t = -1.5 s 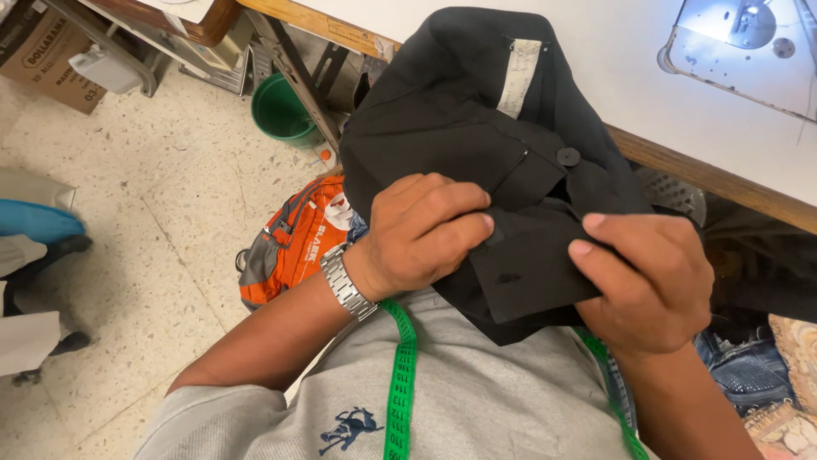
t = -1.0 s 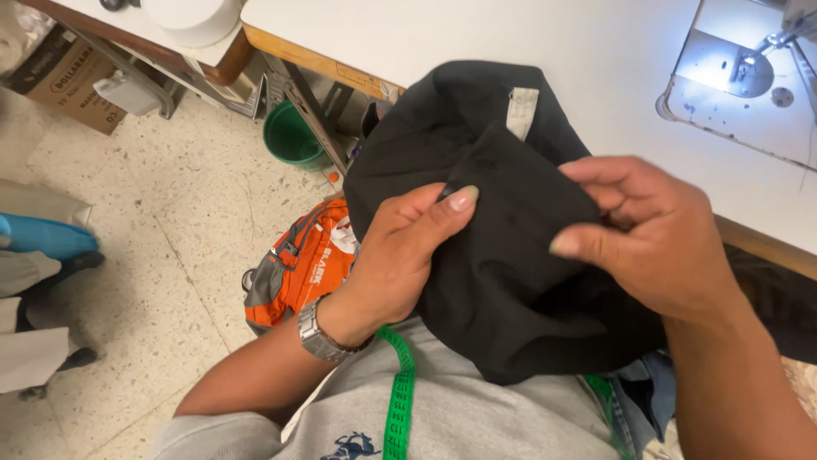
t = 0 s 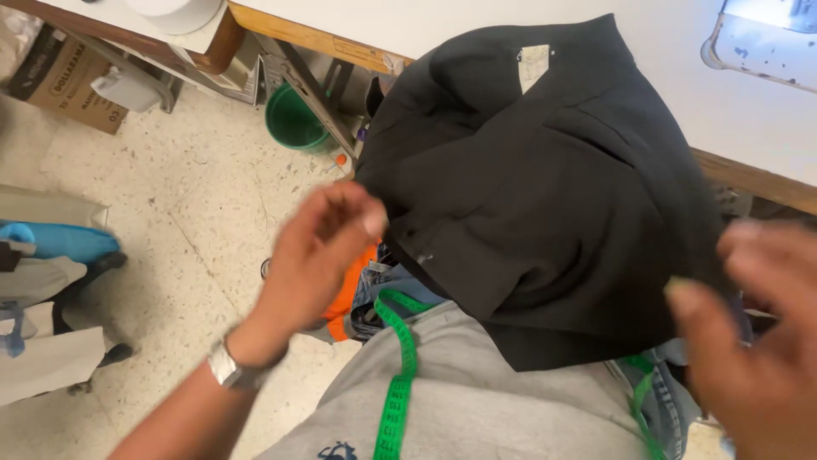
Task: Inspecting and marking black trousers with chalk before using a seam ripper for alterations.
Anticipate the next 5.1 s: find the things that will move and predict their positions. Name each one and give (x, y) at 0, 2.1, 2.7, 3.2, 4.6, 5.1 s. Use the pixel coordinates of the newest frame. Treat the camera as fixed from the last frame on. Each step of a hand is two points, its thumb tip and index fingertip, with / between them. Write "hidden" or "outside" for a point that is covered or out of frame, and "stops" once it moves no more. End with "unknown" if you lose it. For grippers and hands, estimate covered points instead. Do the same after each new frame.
black trousers: (536, 192) (546, 189) (533, 193) (538, 199) (541, 209) (535, 211)
thin metal seam-ripping blade: hidden outside (624, 291) (628, 291) (614, 311) (606, 315)
left hand: (384, 223)/(375, 209) (561, 244)/(563, 239) (573, 260)/(579, 258) (580, 266)/(586, 268) (593, 295)/(570, 321) (584, 299)/(562, 324)
right hand: (654, 295)/(708, 248) outside (636, 327)/(640, 284) (644, 333)/(649, 288) (625, 351)/(637, 317) (619, 360)/(631, 317)

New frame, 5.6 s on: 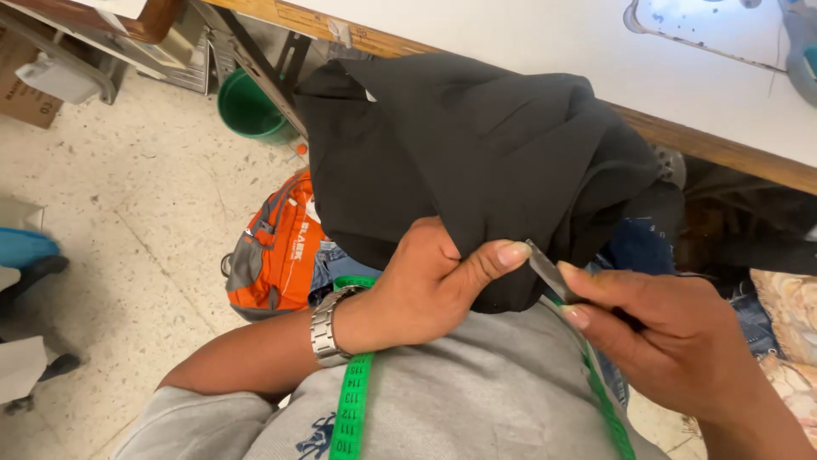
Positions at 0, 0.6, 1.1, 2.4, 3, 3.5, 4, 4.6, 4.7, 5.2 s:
black trousers: (472, 164) (481, 161) (469, 164) (472, 166) (483, 203) (487, 199) (488, 200) (484, 199) (485, 199) (488, 167)
thin metal seam-ripping blade: (551, 277) (538, 270) (544, 272) (548, 289) (545, 354) (542, 360) (537, 377) (536, 390) (531, 387) (509, 282)
left hand: (518, 249)/(452, 272) (501, 253)/(486, 272) (492, 247)/(485, 263) (522, 281)/(477, 298) (530, 335)/(479, 343) (534, 327)/(486, 341) (527, 320)/(482, 336) (524, 311)/(477, 329) (524, 311)/(474, 331) (496, 194)/(507, 200)
right hand: (578, 320)/(573, 266) (558, 307)/(551, 246) (559, 322)/(562, 260) (617, 324)/(546, 274) (575, 378)/(537, 335) (559, 385)/(536, 344) (555, 406)/(534, 364) (558, 415)/(527, 371) (552, 413)/(524, 368) (533, 300)/(516, 275)

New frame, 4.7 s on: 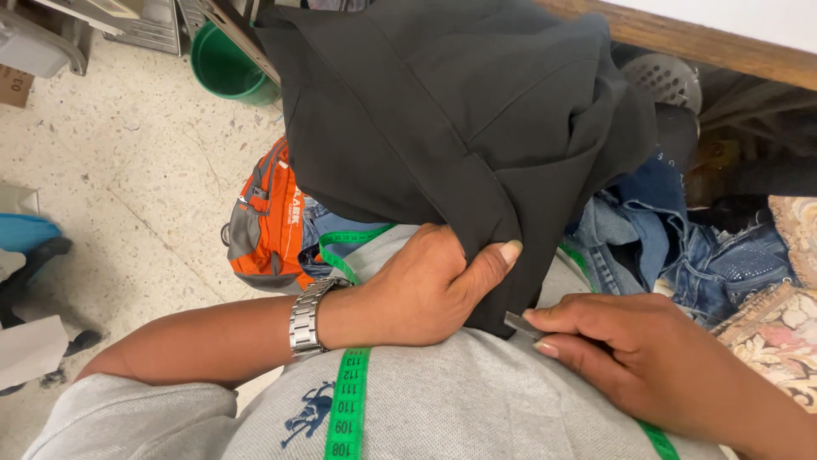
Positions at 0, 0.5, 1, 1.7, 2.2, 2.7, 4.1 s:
black trousers: (466, 125) (463, 83) (404, 56) (416, 84) (418, 77) (424, 78) (426, 78)
thin metal seam-ripping blade: (527, 328) (500, 220) (449, 117) (534, 173) (508, 194) (500, 198) (514, 208)
left hand: (514, 248)/(461, 273) (473, 112)/(489, 122) (408, 142)/(432, 144) (440, 180)/(449, 192) (446, 176)/(473, 180) (461, 177)/(476, 195) (464, 182)/(471, 199)
right hand: (549, 352)/(520, 310) (525, 237)/(507, 212) (461, 120)/(453, 115) (565, 202)/(534, 162) (529, 238)/(517, 183) (516, 237)/(513, 186) (530, 248)/(531, 191)

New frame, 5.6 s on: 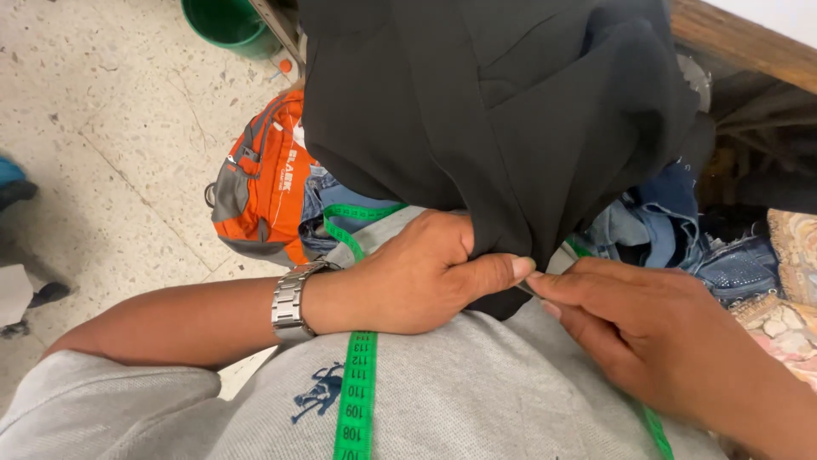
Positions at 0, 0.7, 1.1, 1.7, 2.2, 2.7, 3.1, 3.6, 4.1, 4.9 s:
black trousers: (492, 115) (499, 108) (494, 101) (488, 101) (504, 71) (460, 63) (456, 53) (453, 59) (460, 46) (495, 29)
thin metal seam-ripping blade: (530, 287) (539, 302) (534, 313) (527, 307) (594, 228) (525, 218) (456, 208) hidden hidden (639, 176)
left hand: (525, 265)/(473, 277) (543, 270)/(486, 284) (538, 258)/(483, 281) (530, 241)/(461, 265) (530, 161)/(446, 200) (478, 267)/(472, 235) (447, 275)/(458, 221) (435, 283)/(446, 239) (418, 297)/(433, 264) (520, 178)/(476, 124)
right hand: (563, 315)/(532, 281) (554, 327)/(536, 278) (560, 354)/(535, 292) (553, 344)/(530, 303) (622, 266)/(604, 207) (543, 164)/(530, 154) (503, 210)/(474, 205) (495, 209)/(473, 180) (479, 184)/(470, 174) (587, 172)/(586, 151)

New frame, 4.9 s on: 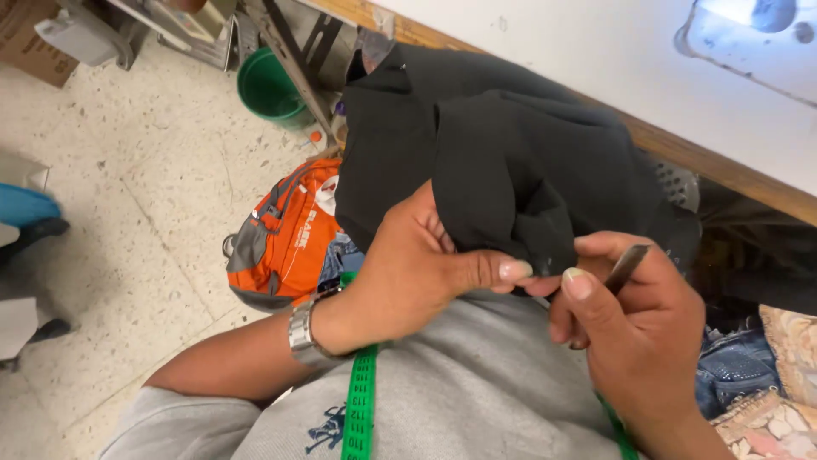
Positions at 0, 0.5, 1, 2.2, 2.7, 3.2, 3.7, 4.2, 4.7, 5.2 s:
black trousers: (504, 160) (493, 170) (487, 173) (455, 182) (440, 188) (452, 183) (467, 185) (490, 175) (466, 154) (450, 169)
thin metal seam-ripping blade: (620, 275) (558, 238) (571, 250) (510, 271) (507, 272) (505, 271) (505, 281) (527, 271) (495, 226) (550, 260)
left hand: (521, 272)/(487, 224) (487, 279)/(454, 156) (477, 243)/(461, 276) (483, 270)/(465, 323) (483, 274)/(458, 317) (482, 280)/(462, 324) (488, 297)/(462, 339) (476, 279)/(448, 313) (404, 219)/(390, 208) (453, 291)/(451, 286)
right hand: (577, 268)/(577, 249) (501, 246)/(520, 199) (508, 240)/(549, 219) (526, 284)/(527, 262) (529, 288)/(525, 265) (522, 286)/(521, 272) (524, 295)/(524, 284) (543, 299)/(538, 261) (489, 210)/(482, 207) (531, 296)/(539, 221)

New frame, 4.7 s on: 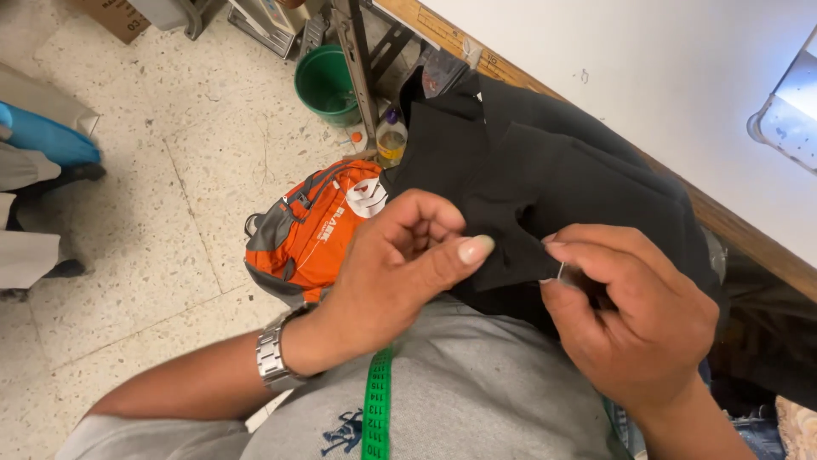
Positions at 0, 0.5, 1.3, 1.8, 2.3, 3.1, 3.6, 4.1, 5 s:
black trousers: (549, 198) (530, 209) (537, 209) (554, 202) (561, 211) (598, 227) (595, 229) (589, 231) (590, 235)
thin metal seam-ripping blade: (562, 271) (608, 314) (574, 330) (604, 338) (587, 331) (581, 330) (579, 331) (582, 344) (571, 346)
left hand: (478, 247)/(461, 232) (512, 325)/(506, 319) (530, 317)/(531, 317) (571, 323)/(586, 334) (561, 314)/(569, 332) (565, 328)/(556, 353) (567, 325)/(555, 359) (560, 334)/(552, 356) (561, 346)/(554, 367)
right hand: (557, 254)/(553, 250) (581, 345)/(603, 274) (578, 365)/(595, 314) (601, 367)/(625, 325) (590, 362)/(603, 322) (586, 354)/(588, 320) (583, 363)/(591, 316) (585, 389)/(605, 329) (574, 384)/(591, 336)

